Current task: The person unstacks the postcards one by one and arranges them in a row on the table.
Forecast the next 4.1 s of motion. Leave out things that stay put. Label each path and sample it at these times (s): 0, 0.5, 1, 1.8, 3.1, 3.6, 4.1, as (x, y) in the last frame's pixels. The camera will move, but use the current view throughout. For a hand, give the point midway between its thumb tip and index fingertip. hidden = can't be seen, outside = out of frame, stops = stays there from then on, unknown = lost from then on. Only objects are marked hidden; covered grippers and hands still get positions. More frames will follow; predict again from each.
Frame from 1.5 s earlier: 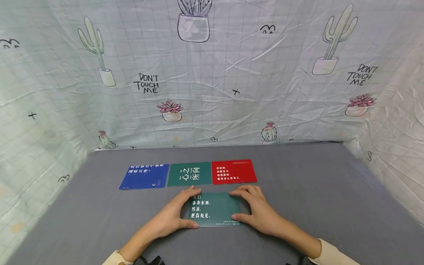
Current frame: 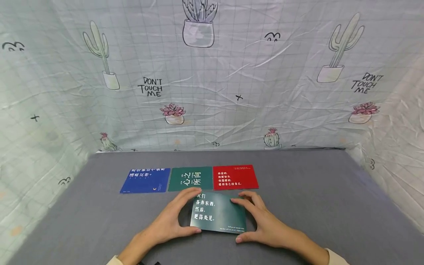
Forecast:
dark green postcard with four lines of white text: (218, 213) (231, 198) (258, 180) (276, 172) (279, 174) stops
left hand: (199, 210) (212, 199) (238, 180) (256, 173) (262, 176) stops
right hand: (232, 219) (246, 204) (273, 185) (290, 176) unknown

